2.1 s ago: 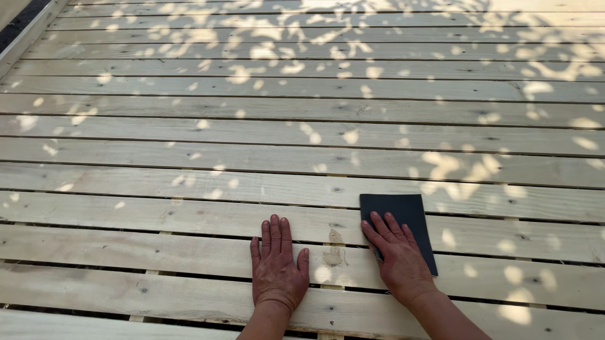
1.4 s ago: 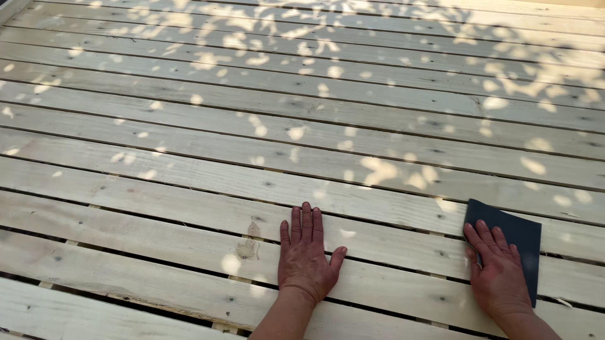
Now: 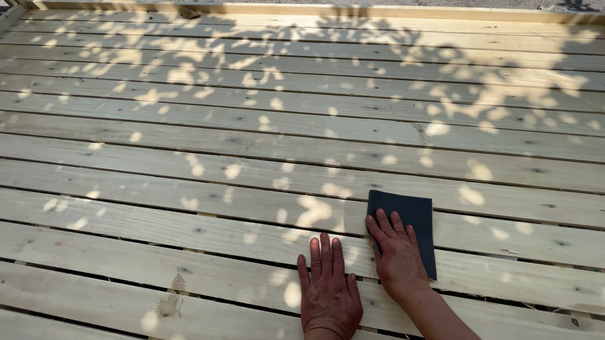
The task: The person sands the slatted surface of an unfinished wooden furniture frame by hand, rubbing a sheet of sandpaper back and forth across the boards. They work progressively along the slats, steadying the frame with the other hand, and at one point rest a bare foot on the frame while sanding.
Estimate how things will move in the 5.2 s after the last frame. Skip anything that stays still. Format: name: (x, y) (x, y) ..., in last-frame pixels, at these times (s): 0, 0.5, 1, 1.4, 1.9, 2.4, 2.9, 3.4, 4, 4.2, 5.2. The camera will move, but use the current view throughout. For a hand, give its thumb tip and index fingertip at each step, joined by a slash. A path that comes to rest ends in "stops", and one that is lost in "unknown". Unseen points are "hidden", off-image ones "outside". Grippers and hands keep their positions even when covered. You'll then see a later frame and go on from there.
dark sandpaper sheet: (402, 235) (391, 243) (361, 220) (340, 202) (343, 211) (368, 204) (382, 205) (417, 211) (433, 219) (511, 241) (340, 236)
left hand: (351, 270)/(331, 238) (315, 265)/(312, 228) (309, 269)/(287, 232) (313, 271)/(287, 237) (304, 260)/(274, 233) (309, 258)/(276, 230) (310, 257)/(274, 226) (303, 260)/(267, 228) (294, 257)/(262, 223) (293, 256)/(261, 224) (281, 253)/(265, 219)
right hand: (374, 244)/(369, 216) (359, 253)/(356, 222) (336, 229)/(331, 203) (319, 218)/(317, 191) (322, 221)/(319, 197) (344, 210)/(344, 187) (351, 209)/(355, 186) (391, 213)/(389, 190) (407, 223)/(404, 200) (469, 231)/(476, 211) (320, 251)/(311, 228)

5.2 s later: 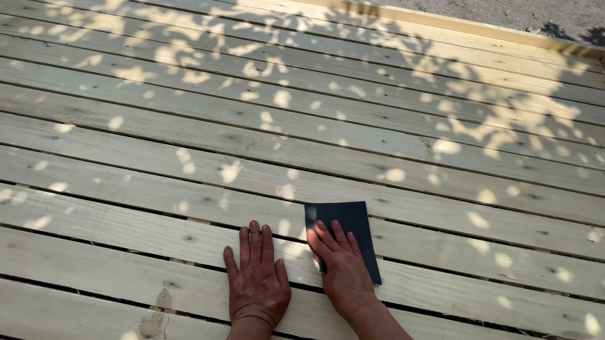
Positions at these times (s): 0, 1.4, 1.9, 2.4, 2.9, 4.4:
dark sandpaper sheet: (341, 243) (499, 295) (427, 284) (324, 255) (334, 247) (319, 234)
left hand: (281, 258)/(265, 221) (281, 254)/(265, 220) (279, 249)/(264, 215) (265, 252)/(247, 224) (268, 257)/(251, 226) (271, 258)/(255, 224)
right hand: (320, 257)/(311, 232) (468, 290)/(462, 258) (401, 291)/(394, 262) (308, 275)/(293, 246) (318, 267)/(302, 234) (306, 260)/(286, 229)

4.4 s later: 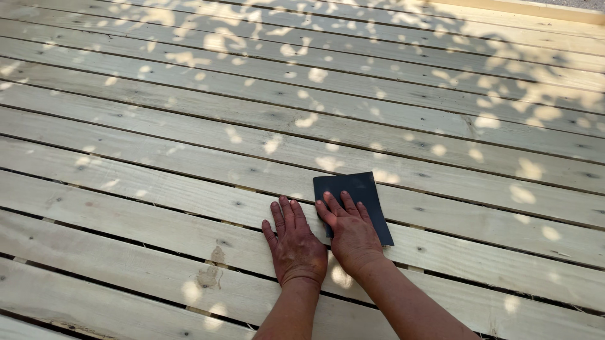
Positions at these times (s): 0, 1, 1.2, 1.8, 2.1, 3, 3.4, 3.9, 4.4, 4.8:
dark sandpaper sheet: (352, 210) (354, 207) (380, 241) (402, 255) (383, 222) (363, 251) (426, 263) (387, 254) (318, 243) (319, 242)
left hand: (306, 231)/(289, 199) (306, 234)/(290, 200) (307, 234)/(291, 200) (304, 236)/(290, 201) (302, 236)/(291, 200) (272, 237)/(262, 202) (264, 233)/(258, 200) (244, 225)/(243, 197) (259, 231)/(248, 201) (252, 234)/(248, 201)
right hand: (339, 235)/(319, 204) (345, 229)/(323, 202) (368, 262)/(338, 226) (389, 280)/(361, 240) (365, 246)/(349, 209) (346, 269)/(324, 231) (399, 276)/(390, 244) (356, 265)/(353, 236) (305, 266)/(279, 235) (305, 266)/(281, 229)

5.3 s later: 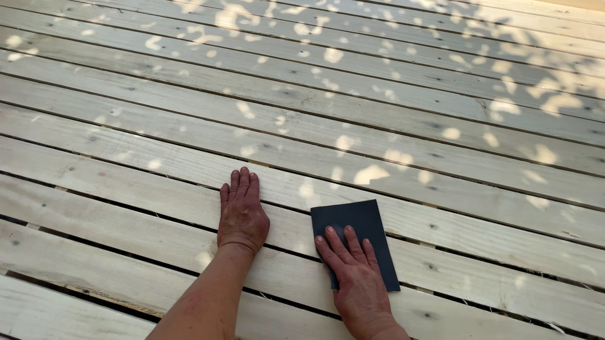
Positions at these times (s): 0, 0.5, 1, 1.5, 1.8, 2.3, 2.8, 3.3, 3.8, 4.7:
dark sandpaper sheet: (354, 246) (382, 211) (452, 208) (447, 264) (459, 264) (538, 278) (512, 257) (545, 253) (531, 233) (532, 219)
left hand: (251, 202)/(250, 172) (340, 219)/(340, 178) (449, 222)/(453, 202) (480, 295)/(482, 257) (470, 298)/(489, 264) (574, 323)/(574, 286) (537, 287)/(541, 254) (574, 274)/(576, 242) (561, 253)/(556, 217) (555, 241)/(558, 204)
right hand: (340, 277)/(318, 236) (381, 233)/(369, 215) (554, 274)/(542, 259) (585, 331)/outside (583, 331)/outside (565, 325)/(594, 304) (553, 325)/(578, 301) outside outside outside

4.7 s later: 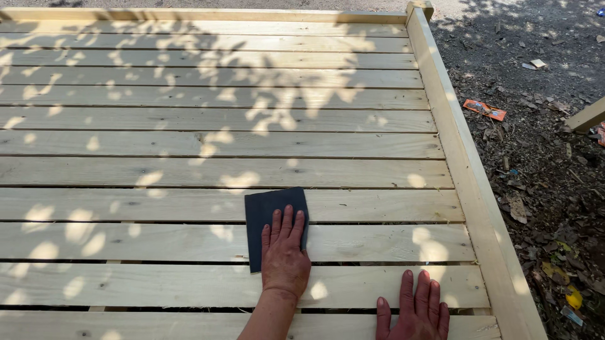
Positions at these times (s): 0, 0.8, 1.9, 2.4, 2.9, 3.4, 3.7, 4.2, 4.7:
dark sandpaper sheet: (277, 229) (277, 211) (201, 213) (299, 212) (387, 214) (386, 218) (339, 221) (389, 204) (408, 199)
left hand: (300, 245)/(300, 207) (301, 224)/(298, 193) (238, 206)/(226, 184) (314, 236)/(327, 203) (405, 245)/(415, 215) (410, 240)/(411, 204) (357, 240)/(363, 203) (412, 224)/(413, 192) (434, 223)/(432, 188)
right hand: (382, 301)/(410, 273) (383, 302)/(413, 275) (380, 306)/(410, 279) (381, 303)/(411, 275) (374, 299)/(402, 274) (418, 304)/(438, 277) (410, 306)/(428, 276) (406, 304)/(427, 280) (407, 300)/(422, 279)

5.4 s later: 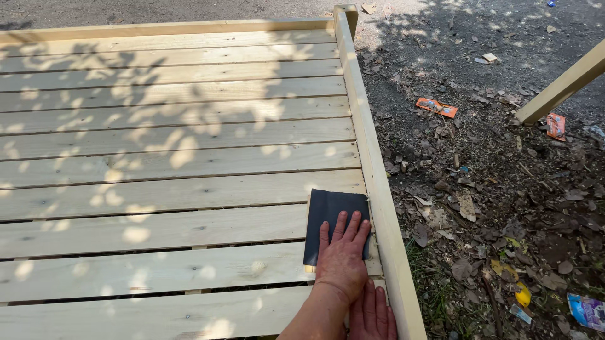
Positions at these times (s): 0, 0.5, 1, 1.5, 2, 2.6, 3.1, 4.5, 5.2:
dark sandpaper sheet: (337, 228) (340, 231) (325, 226) (332, 228) (319, 229) (288, 243) (240, 230) (230, 265) (218, 282)
left hand: (353, 257)/(364, 220) (357, 265)/(364, 227) (339, 257)/(351, 221) (351, 262)/(361, 226) (333, 261)/(346, 228) (306, 271)/(321, 234) (259, 247)/(268, 212) (249, 283)/(261, 246) (247, 291)/(255, 256)
right hand: (342, 315)/(362, 287) (346, 313)/(365, 284) (346, 312)/(368, 281) (350, 315)/(370, 284) (349, 316)/(370, 285) (348, 315)/(369, 283) (350, 314)/(369, 280) (351, 310)/(371, 277) (352, 307)/(371, 274)

